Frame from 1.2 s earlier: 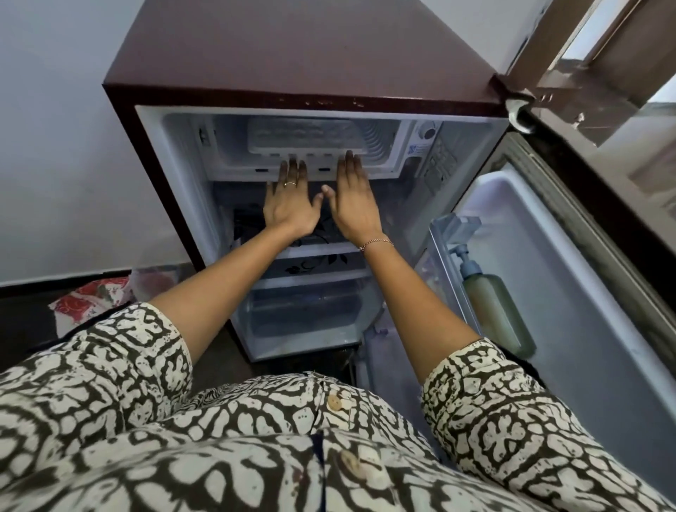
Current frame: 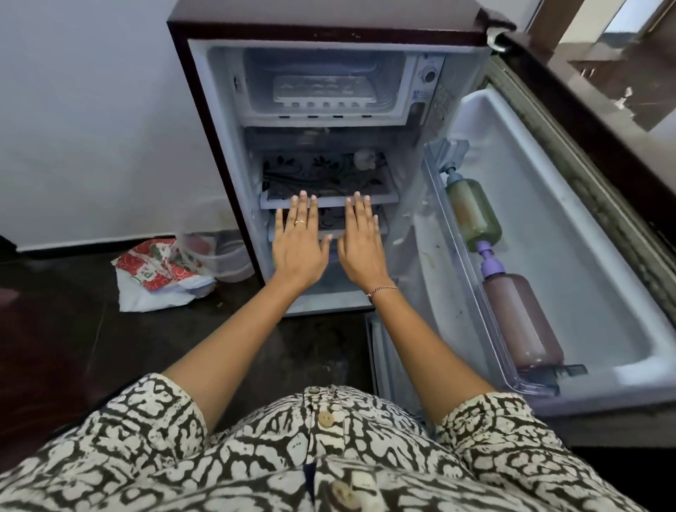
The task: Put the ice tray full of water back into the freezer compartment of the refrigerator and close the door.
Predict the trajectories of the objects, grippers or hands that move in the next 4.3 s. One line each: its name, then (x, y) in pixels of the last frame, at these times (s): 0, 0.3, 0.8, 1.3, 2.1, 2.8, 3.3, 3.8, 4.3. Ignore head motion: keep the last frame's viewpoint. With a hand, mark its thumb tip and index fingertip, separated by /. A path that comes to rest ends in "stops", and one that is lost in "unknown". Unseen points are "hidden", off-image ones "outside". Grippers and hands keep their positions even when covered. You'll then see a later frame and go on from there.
maroon refrigerator door: (507, 269) (507, 269) (507, 269) (507, 269) (507, 269) (483, 250) (464, 256) (425, 248) (412, 236)
left hand: (328, 231)/(309, 195) (327, 261)/(304, 225) (336, 315)/(303, 273) (373, 406)/(333, 355) (527, 418)/(491, 349) outside outside (576, 393)/(525, 321) (448, 401)/(465, 387)
right hand: (345, 232)/(353, 199) (342, 260)/(351, 222) (347, 316)/(359, 277) (383, 413)/(406, 363) (555, 474)/(549, 391) outside outside (592, 418)/(589, 348) (529, 376)/(524, 337)

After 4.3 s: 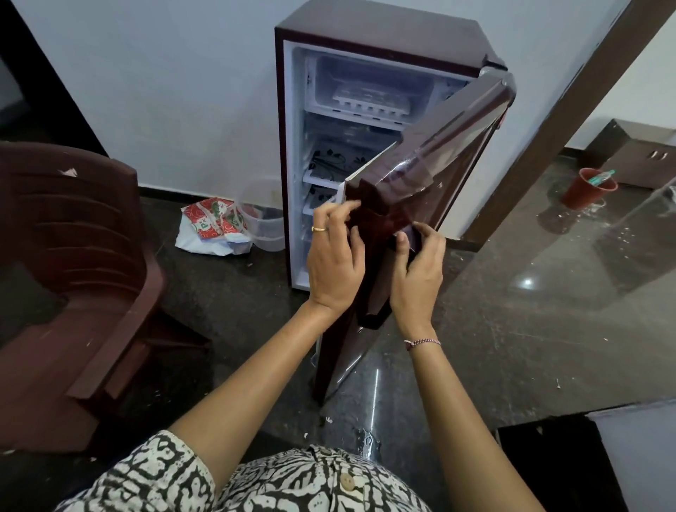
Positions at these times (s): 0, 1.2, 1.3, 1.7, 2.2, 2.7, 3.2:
maroon refrigerator door: (407, 216) (388, 206) (384, 205) (372, 195) (377, 188) (383, 179) (382, 180)
left hand: (351, 226)/(353, 201) (355, 198)/(372, 232) (350, 195)/(364, 229) (325, 173)/(325, 205) (285, 128)/(298, 168) (275, 101)/(290, 139) (273, 88)/(288, 119)
right hand: (404, 232)/(415, 224) (329, 276)/(335, 268) (321, 272)/(326, 267) (297, 240)/(301, 242) (276, 199)/(278, 197) (271, 172)/(273, 170) (275, 157)/(281, 157)

